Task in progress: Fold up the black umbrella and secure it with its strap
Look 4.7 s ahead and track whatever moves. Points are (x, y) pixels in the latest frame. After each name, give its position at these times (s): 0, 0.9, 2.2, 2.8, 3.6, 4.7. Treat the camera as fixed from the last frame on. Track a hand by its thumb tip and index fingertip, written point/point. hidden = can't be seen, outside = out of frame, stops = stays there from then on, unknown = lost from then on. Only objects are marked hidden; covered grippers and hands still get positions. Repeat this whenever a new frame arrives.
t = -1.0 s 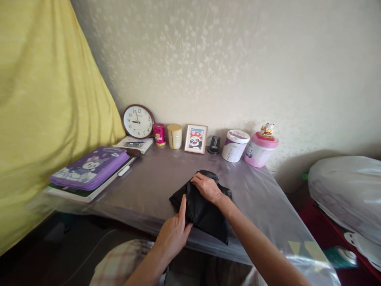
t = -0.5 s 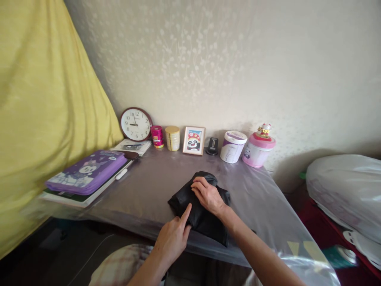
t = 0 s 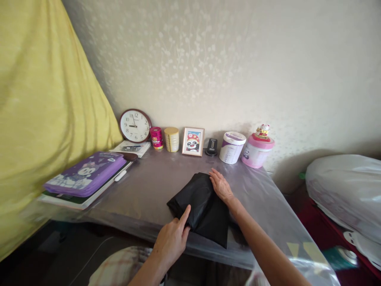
right hand: (212, 178)/(209, 173) (202, 182)/(198, 178) (225, 202)/(222, 197) (225, 193)/(222, 192) (224, 190)/(222, 190) (200, 242)/(193, 233)

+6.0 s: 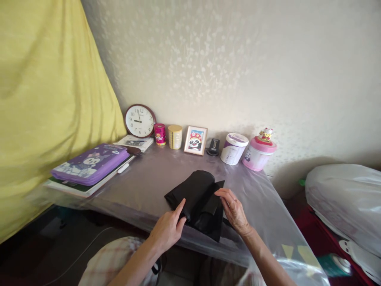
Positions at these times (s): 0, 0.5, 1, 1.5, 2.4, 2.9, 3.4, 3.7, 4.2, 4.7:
right hand: (222, 199)/(216, 195) (200, 184)/(195, 182) (193, 182)/(190, 183) (200, 199)/(194, 192) (224, 185)/(220, 183) (230, 212)/(221, 207) (217, 204)/(209, 200) (209, 213)/(203, 211) (218, 220)/(208, 216) (228, 214)/(220, 209)

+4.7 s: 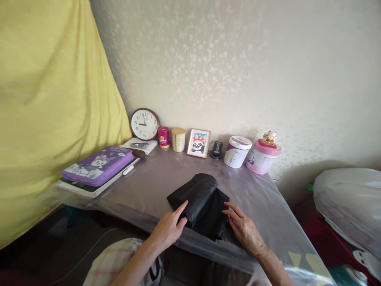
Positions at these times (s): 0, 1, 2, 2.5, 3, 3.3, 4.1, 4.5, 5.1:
right hand: (231, 218)/(223, 212) (229, 212)/(221, 208) (239, 226)/(231, 217) (231, 221)/(226, 212) (228, 215)/(222, 211) (223, 199)/(217, 196) (195, 188)/(192, 189) (205, 199)/(201, 196) (201, 202)/(194, 195)

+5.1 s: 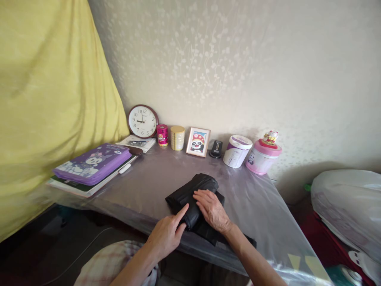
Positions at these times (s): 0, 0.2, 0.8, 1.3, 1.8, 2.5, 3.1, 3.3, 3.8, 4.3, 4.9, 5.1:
left hand: (183, 223)/(188, 204) (183, 223)/(187, 204) (184, 220)/(187, 204) (184, 216)/(183, 201) (183, 211)/(179, 199) (183, 211)/(180, 199) (182, 210)/(178, 198) (183, 211)/(179, 199) (185, 219)/(183, 203) (187, 223)/(186, 206) (186, 226)/(180, 200) (186, 227)/(184, 202)
right hand: (200, 203)/(193, 195) (209, 183)/(207, 178) (220, 209)/(211, 204) (205, 234)/(193, 232) (231, 212)/(224, 206) (228, 211)/(223, 205) (228, 213)/(223, 210) (231, 215)/(226, 213) (223, 201)/(220, 198) (204, 191)/(201, 190) (199, 191)/(198, 191) (200, 190)/(198, 191)

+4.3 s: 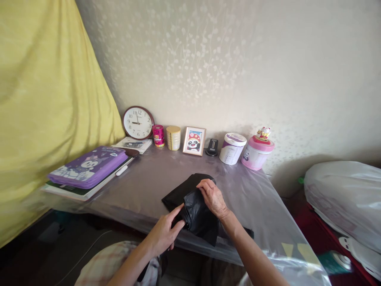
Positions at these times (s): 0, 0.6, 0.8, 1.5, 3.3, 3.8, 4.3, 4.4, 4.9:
black folding umbrella: (192, 207) (193, 206) (193, 206) (195, 205) (194, 206) (220, 199) (203, 207) (201, 208) (195, 212)
left hand: (184, 219)/(184, 204) (184, 223)/(178, 198) (184, 223)/(182, 199) (185, 223)/(186, 203) (187, 224)/(184, 205) (194, 211)/(194, 217) (189, 216)/(185, 219) (187, 218)/(180, 213) (182, 223)/(173, 215)
right hand: (201, 188)/(198, 188) (196, 188)/(196, 189) (197, 187)/(196, 188) (200, 185)/(197, 186) (209, 183)/(207, 177) unknown

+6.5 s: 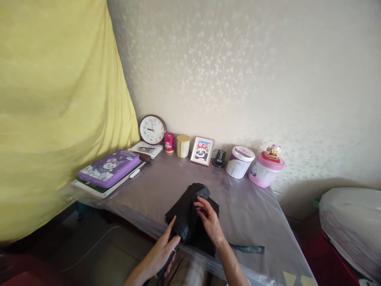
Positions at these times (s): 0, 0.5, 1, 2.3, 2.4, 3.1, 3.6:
left hand: (179, 234)/(173, 219) (179, 233)/(174, 218) (179, 242)/(173, 212) (177, 240)/(176, 217) (177, 241)/(176, 217) (179, 244)/(174, 219) (178, 246)/(176, 220)
right hand: (199, 211)/(199, 199) (192, 231)/(193, 216) (188, 227)/(182, 216) (221, 206)/(217, 205) (220, 204)/(216, 206) (211, 198)/(212, 206) (200, 194)/(200, 191)

